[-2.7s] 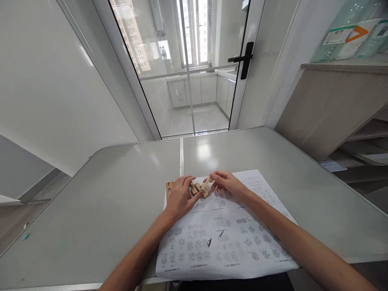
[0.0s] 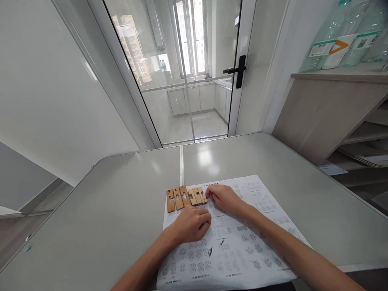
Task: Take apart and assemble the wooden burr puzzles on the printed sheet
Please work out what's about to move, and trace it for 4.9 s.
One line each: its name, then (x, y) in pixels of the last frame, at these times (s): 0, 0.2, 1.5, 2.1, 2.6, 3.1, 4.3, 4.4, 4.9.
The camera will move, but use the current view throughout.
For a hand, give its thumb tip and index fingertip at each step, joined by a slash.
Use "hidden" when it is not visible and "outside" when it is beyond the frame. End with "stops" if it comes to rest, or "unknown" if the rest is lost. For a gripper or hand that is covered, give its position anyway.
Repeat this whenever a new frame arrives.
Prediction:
flat brown notched wooden puzzle piece: (185, 196) (185, 196) (185, 196) (185, 196) (185, 195) (185, 196) (182, 188) stops
left hand: (204, 222)/(203, 228) (204, 221)/(203, 228) (203, 220)/(203, 226) (193, 211)/(195, 218) (187, 200)/(184, 182) (189, 209)/(183, 186) (186, 195)/(178, 182) stops
right hand: (214, 194)/(208, 199) (214, 194)/(207, 199) (214, 194)/(207, 199) (214, 194)/(206, 199) (214, 193)/(206, 199) (214, 193)/(207, 199) (212, 192)/(206, 194) (210, 192)/(205, 192) (201, 207)/(194, 198)

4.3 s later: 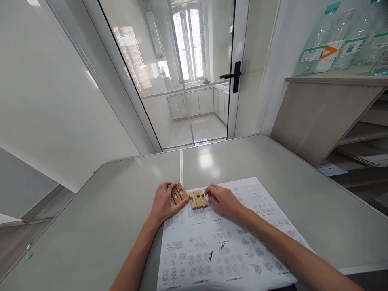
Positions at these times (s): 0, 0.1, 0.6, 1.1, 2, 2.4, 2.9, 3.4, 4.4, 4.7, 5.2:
flat brown notched wooden puzzle piece: (173, 199) (173, 199) (174, 199) hidden hidden hidden hidden (194, 217) (194, 222) stops
flat brown slotted wooden puzzle piece: (176, 196) (176, 196) (177, 195) (177, 195) (178, 196) (182, 200) (200, 214) (202, 219) (202, 223) stops
flat brown notched wooden puzzle piece: (182, 192) (182, 193) (182, 192) (182, 192) (183, 194) (188, 197) (208, 215) (211, 224) stops
small pale notched wooden block: (193, 200) (193, 200) (193, 200) (192, 199) (191, 197) (198, 188) (203, 185) (203, 186) (195, 198) (196, 198) (193, 198)
small pale notched wooden block: (198, 200) (198, 200) (198, 199) (197, 198) (196, 195) (202, 187) (207, 183) (207, 184) (193, 186) (192, 187) (190, 191)
small pale notched wooden block: (204, 199) (204, 199) (203, 198) (201, 197) (200, 194) (205, 187) hidden hidden (202, 182) (200, 187) (200, 187)
left hand: (187, 199)/(179, 186) (187, 200)/(177, 185) (188, 198)/(179, 186) (188, 197)/(178, 187) (189, 199)/(180, 188) (193, 207)/(186, 189) (212, 233)/(209, 202) (205, 236)/(204, 203) (199, 209)/(193, 203) (199, 204)/(200, 186) (197, 198)/(198, 196)
right hand: (212, 195)/(206, 198) (210, 196)/(205, 196) (202, 211)/(194, 202) (203, 210)/(192, 207) (199, 203)/(192, 201) (203, 194)/(199, 191) (206, 190)/(204, 188) (208, 193)/(203, 190) (201, 201)/(192, 197) (207, 191)/(200, 189) (206, 194)/(202, 194)

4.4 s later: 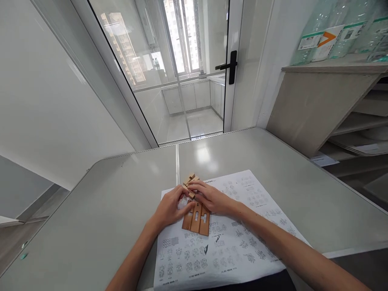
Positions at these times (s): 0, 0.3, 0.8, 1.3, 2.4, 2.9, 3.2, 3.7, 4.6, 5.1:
flat brown notched wooden puzzle piece: (188, 220) (188, 220) (188, 220) (188, 220) (191, 218) (190, 217) (190, 216) (190, 215) (188, 202) (191, 197)
flat brown slotted wooden puzzle piece: (196, 218) (196, 218) (196, 218) (196, 218) (202, 214) (203, 212) (202, 209) (202, 199) (203, 185) (204, 180)
small pale notched wooden block: (189, 193) (191, 194) (187, 193) hidden hidden hidden (168, 198) stops
small pale notched wooden block: (188, 182) (186, 182) (185, 186) (184, 191) hidden hidden hidden hidden (178, 191) (178, 191)
left hand: (194, 204)/(188, 198) (194, 198)/(195, 181) (192, 193)/(193, 191) (187, 191)/(186, 191) (195, 208)/(194, 202) (193, 237)/(195, 206) (195, 237)/(192, 206) (195, 236)/(193, 203) (194, 202)/(194, 200) (194, 194)/(198, 196)
right hand: (196, 195)/(187, 192) (202, 186)/(195, 184) (201, 189)/(197, 189) (200, 195)/(197, 194) (197, 223)/(204, 202) (202, 220)/(206, 203) (200, 215)/(208, 204) (199, 204)/(209, 201) (200, 186)/(204, 191) (205, 174)/(205, 187)

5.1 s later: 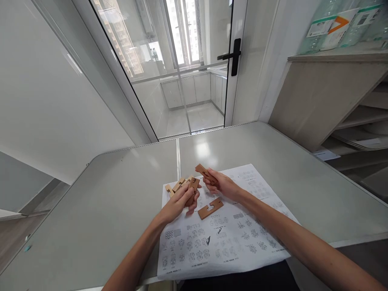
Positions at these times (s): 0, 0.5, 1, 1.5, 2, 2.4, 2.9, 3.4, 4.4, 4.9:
flat brown notched wooden puzzle piece: (193, 190) (196, 192) (197, 188) (198, 184) (204, 179) (203, 180) (188, 172) (183, 171) (190, 173) (190, 173)
flat brown slotted wooden puzzle piece: (206, 174) (200, 179) (196, 181) (202, 172) (198, 179) (194, 183) (188, 178) (183, 176) (186, 178) (186, 180)
flat brown notched wooden puzzle piece: (210, 209) (210, 209) (210, 209) (210, 209) (210, 209) (210, 209) (210, 209) (210, 209) (204, 178) (201, 181)
left hand: (196, 187)/(200, 190) (196, 186)/(191, 200) (198, 188)/(195, 200) (199, 187)/(203, 194) (199, 189)/(198, 197) (200, 189)/(200, 198) (190, 181)/(193, 187) (185, 177)/(187, 187) (191, 181)/(195, 188) (192, 184)/(197, 187)
right hand: (207, 168)/(206, 180) (201, 177)/(202, 189) (199, 189)/(190, 178) (204, 176)/(196, 166) (200, 186)/(192, 174) (198, 192)/(189, 178) (203, 184)/(198, 172) (209, 218)/(209, 206) (209, 177)/(212, 179) (206, 179)/(209, 184)

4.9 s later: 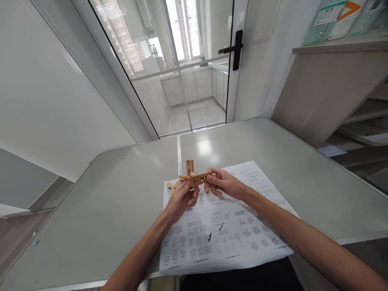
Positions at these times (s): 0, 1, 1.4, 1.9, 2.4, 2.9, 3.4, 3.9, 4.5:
flat brown notched wooden puzzle piece: (190, 171) (192, 176) (195, 180) (198, 185) (224, 155) (233, 157) stops
flat brown slotted wooden puzzle piece: (187, 177) (199, 184) (202, 189) (205, 186) (224, 155) (233, 157) stops
flat brown notched wooden puzzle piece: (201, 179) (196, 187) (192, 191) (194, 192) (223, 156) (234, 157) stops
small pale notched wooden block: (171, 187) (171, 187) (171, 187) (171, 187) (171, 187) (171, 190) (171, 192) (176, 194) (183, 196)
small pale notched wooden block: (180, 183) (180, 183) (180, 183) (180, 183) (180, 183) (180, 183) (180, 183) (182, 184) (193, 185)
small pale notched wooden block: (187, 180) (187, 180) (187, 180) (187, 180) (187, 180) (187, 180) (187, 180) (187, 180) (194, 184)
left hand: (192, 181)/(197, 185) (197, 192)/(200, 198) (201, 196)/(203, 203) (206, 199)/(211, 208) (212, 207)/(215, 207) (189, 183)/(191, 188) (172, 171)/(174, 175) (189, 182)/(189, 174) (195, 209)/(194, 177)
right hand: (206, 177)/(210, 182) (204, 181)/(202, 190) (202, 183)/(201, 192) (204, 179)/(204, 188) (229, 148)/(231, 158) (242, 151)/(245, 154) (214, 176)/(217, 178) (208, 184)/(208, 183) (204, 195)/(195, 176)

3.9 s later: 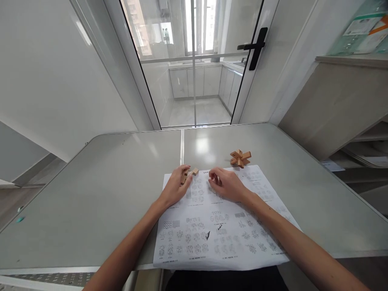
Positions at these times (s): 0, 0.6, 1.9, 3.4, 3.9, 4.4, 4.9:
small pale notched wooden block: (181, 187) (188, 190) (189, 170) (202, 178) (204, 184) (206, 192) (205, 194)
small pale notched wooden block: (184, 178) (196, 180) stops
small pale notched wooden block: (193, 174) (201, 179) (215, 175) (210, 168) (208, 173) (204, 189) (203, 191)
left hand: (191, 177)/(191, 168) (195, 205)/(197, 173) (189, 171)/(190, 173) (197, 174)/(201, 188) (198, 175)/(195, 186) (201, 178)/(207, 195) (202, 180)/(208, 194)
right hand: (211, 181)/(210, 180) (204, 192)/(198, 172) (214, 164)/(209, 176) (215, 165)/(205, 169) (213, 170)/(210, 173) (206, 183)/(201, 183) (206, 187)/(202, 184)

